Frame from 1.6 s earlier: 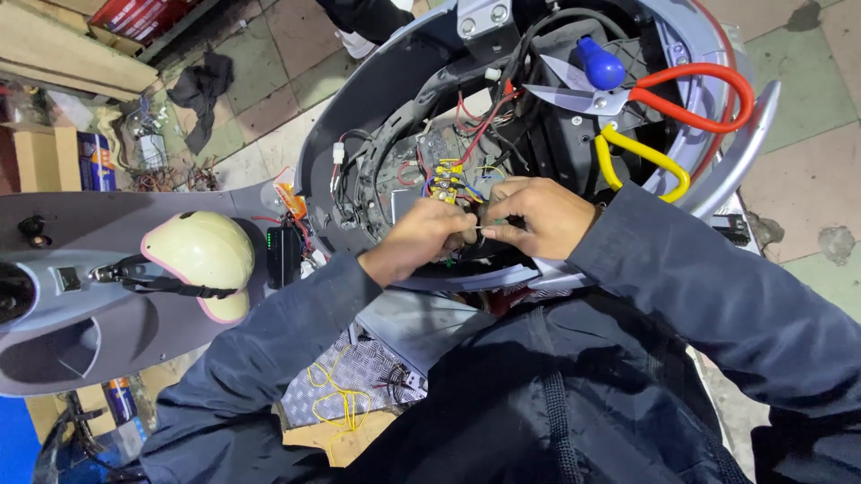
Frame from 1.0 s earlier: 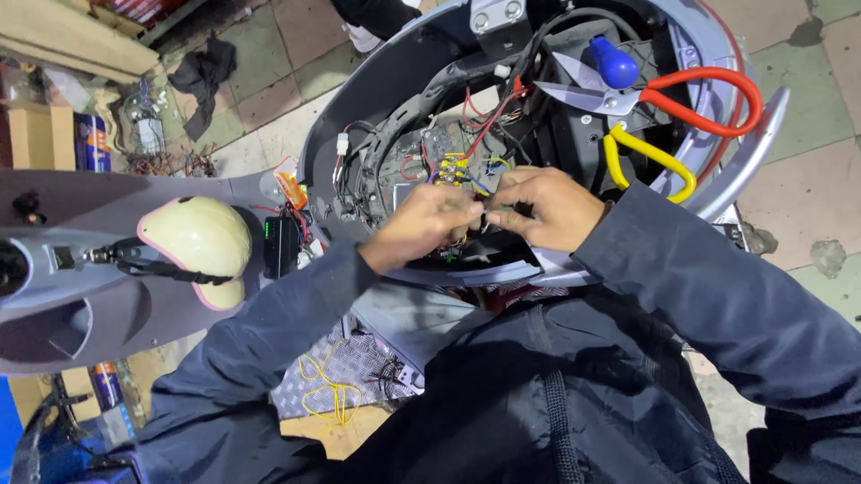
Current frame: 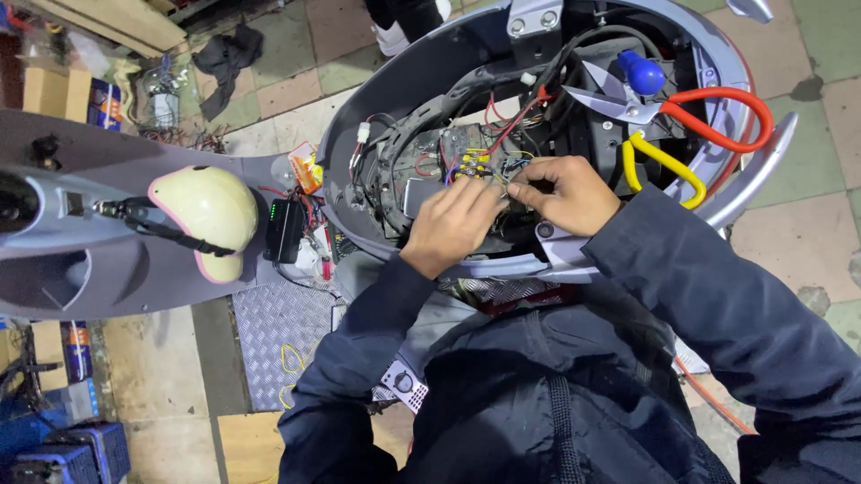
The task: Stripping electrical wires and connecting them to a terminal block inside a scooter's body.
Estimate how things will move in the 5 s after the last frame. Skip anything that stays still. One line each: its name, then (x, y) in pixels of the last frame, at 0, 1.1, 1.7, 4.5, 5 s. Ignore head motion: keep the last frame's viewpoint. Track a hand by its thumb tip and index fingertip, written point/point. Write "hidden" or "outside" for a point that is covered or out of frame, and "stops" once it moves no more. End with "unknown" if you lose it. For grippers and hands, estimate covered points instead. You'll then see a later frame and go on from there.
thin green wire with metal end: (507, 190) (510, 169) (507, 186) hidden (494, 194)
left hand: (503, 203)/(503, 190) (442, 177)/(439, 168) (457, 185)/(454, 183) (317, 215)/(320, 213) (387, 221)/(378, 216)
right hand: (508, 185)/(514, 191) (517, 176)/(515, 163) (512, 193)/(512, 182) (519, 207)/(522, 191) (497, 200)/(498, 195)

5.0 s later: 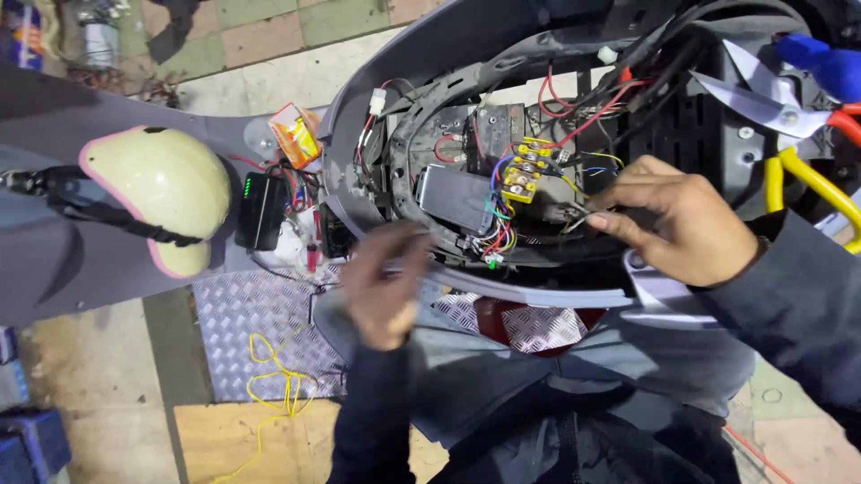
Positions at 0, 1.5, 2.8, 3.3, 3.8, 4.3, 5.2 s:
thin green wire with metal end: (584, 216) (602, 228) (593, 231) (599, 237) (586, 249) (593, 259) (591, 244)
left hand: (430, 238)/(420, 231) (600, 246)/(587, 202) (592, 243)/(598, 232) (571, 252)/(590, 238) (563, 259)/(575, 245) (597, 254)/(591, 264) (570, 258)/(590, 234)
right hand: (590, 226)/(587, 216) (609, 227)/(611, 215) (595, 227)/(593, 240) (590, 246)/(597, 248) (587, 254)/(595, 259) (600, 261)/(613, 268) (606, 243)/(603, 247)

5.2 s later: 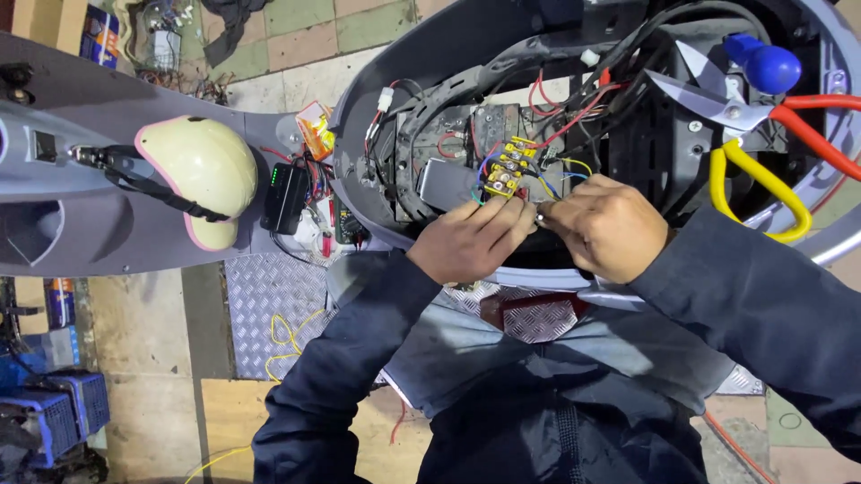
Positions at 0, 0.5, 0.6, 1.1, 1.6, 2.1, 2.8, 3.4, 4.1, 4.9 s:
thin green wire with metal end: (540, 218) (534, 217) (532, 216) (534, 218) (539, 211) (536, 216) (539, 215) (543, 202) (567, 196) (561, 183)
left hand: (521, 230)/(536, 207) (523, 213)/(524, 229) (527, 212)/(527, 231) (521, 218)/(528, 233) (525, 207)/(536, 217) (533, 222)/(533, 211) (530, 219)/(531, 211) (545, 215)/(536, 203) (321, 227)/(319, 222) (473, 189)/(474, 159)
right hand: (553, 217)/(552, 222) (555, 220)/(545, 219) (555, 218)/(550, 219) (552, 216)/(547, 216) (550, 215)/(550, 215) (547, 220)/(550, 223) (559, 222)/(557, 230) (558, 202)/(551, 206) (582, 205)/(577, 191) (568, 193)/(568, 196)

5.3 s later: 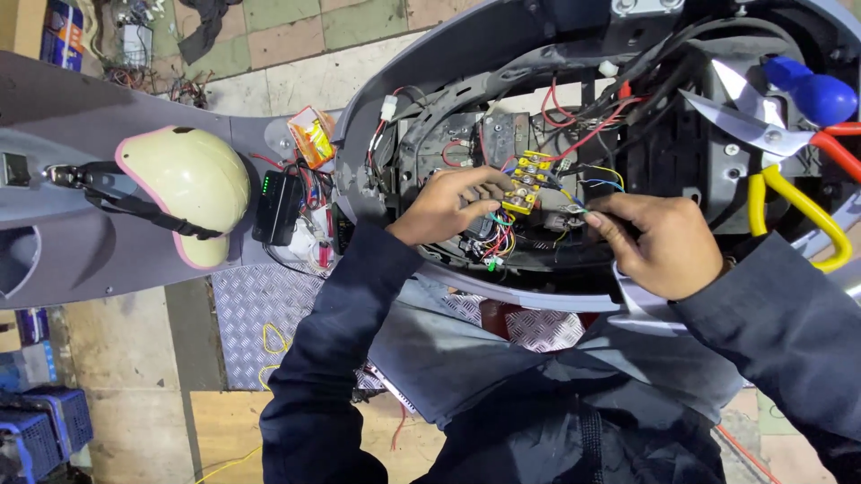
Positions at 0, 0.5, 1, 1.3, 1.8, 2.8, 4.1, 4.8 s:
yellow terminal block: (527, 183) (526, 178) (526, 173) (512, 164) (528, 162) (527, 147) (519, 147) (514, 156)
thin green wire with metal end: (580, 210) (577, 210) (553, 207) (543, 197) (532, 226) (546, 181) (536, 179) (534, 179)
left hand: (495, 205)/(511, 192) (514, 202)/(506, 198) (514, 193)/(514, 207) (501, 178)/(494, 198) (517, 176)/(516, 171) (521, 179)/(524, 162) (525, 174)/(517, 158) (517, 183)/(521, 178)
right hand: (590, 222)/(589, 213) (591, 222)/(584, 208) (564, 209)/(558, 213) (557, 197)/(546, 195) (543, 241)/(538, 244) (564, 184)/(552, 180) (559, 192)/(545, 179) (542, 181)/(537, 164)

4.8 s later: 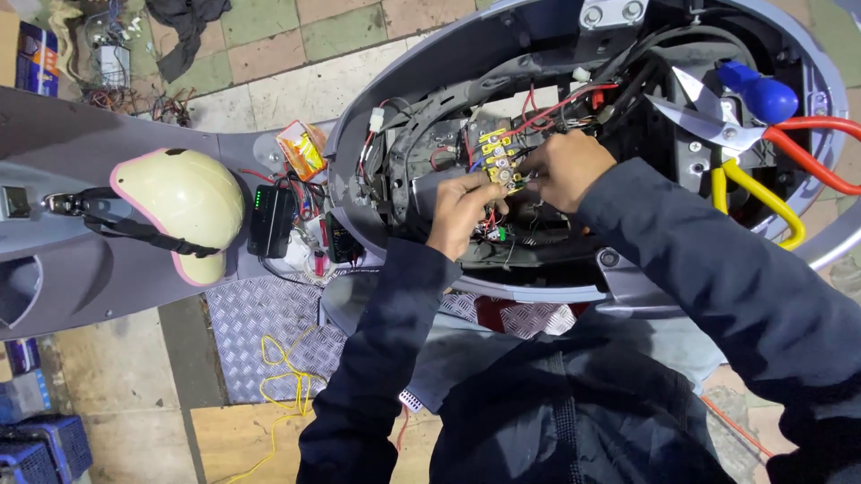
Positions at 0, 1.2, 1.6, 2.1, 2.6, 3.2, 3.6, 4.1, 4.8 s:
yellow terminal block: (499, 161) (508, 152) (508, 154) (510, 153) (505, 155) (507, 155) (523, 167) (525, 176) (517, 172)
thin green wire with metal end: (519, 181) hidden hidden hidden hidden hidden hidden (511, 213) (511, 213)
left hand: (504, 187)/(507, 182) (490, 218)/(489, 198) (498, 198)/(495, 187) (501, 188)/(504, 179) (502, 190)/(498, 180) (513, 184)/(495, 178) (527, 196)/(511, 203) (445, 146)/(439, 139) (451, 130)/(448, 130)
right hand: (527, 183)/(521, 168) (524, 183)/(521, 173) (529, 184)/(525, 172) (525, 185)/(525, 171) (521, 180)/(525, 168) (523, 183)/(523, 170) (546, 198)/(544, 182) (541, 202)/(545, 188) (538, 195)/(533, 183)

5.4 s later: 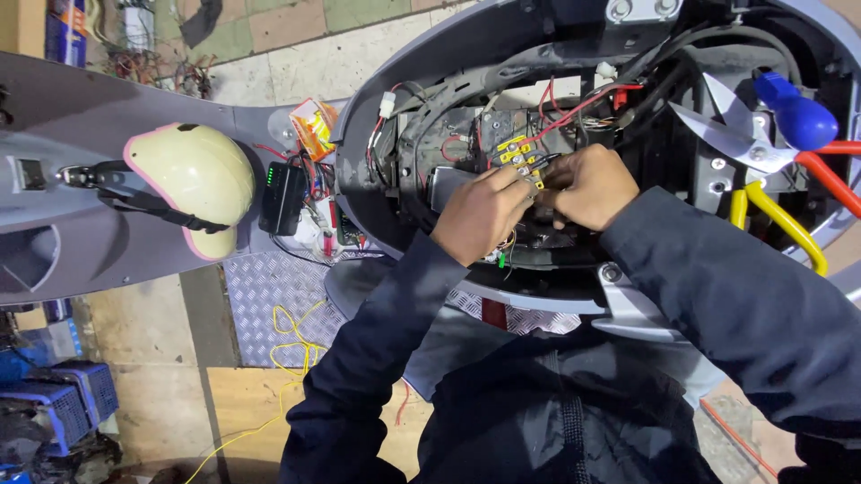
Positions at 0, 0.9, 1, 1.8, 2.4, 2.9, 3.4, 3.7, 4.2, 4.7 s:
left hand: (529, 200)/(532, 192) (529, 194)/(522, 198) (531, 197)/(514, 197) (531, 197)/(526, 198) (525, 197)/(521, 195) (525, 195)/(545, 181) (528, 192)/(528, 181) (528, 195)/(525, 191) (528, 195)/(523, 193) (520, 181)/(509, 184)
right hand: (541, 194)/(543, 181) (538, 193)/(535, 187) (537, 193)/(534, 186) (536, 193)/(531, 184) (540, 189)/(540, 177) (540, 191)/(537, 180) (541, 188)/(539, 177) (539, 187)/(537, 175) (534, 182)/(536, 165) (540, 178)/(534, 161)

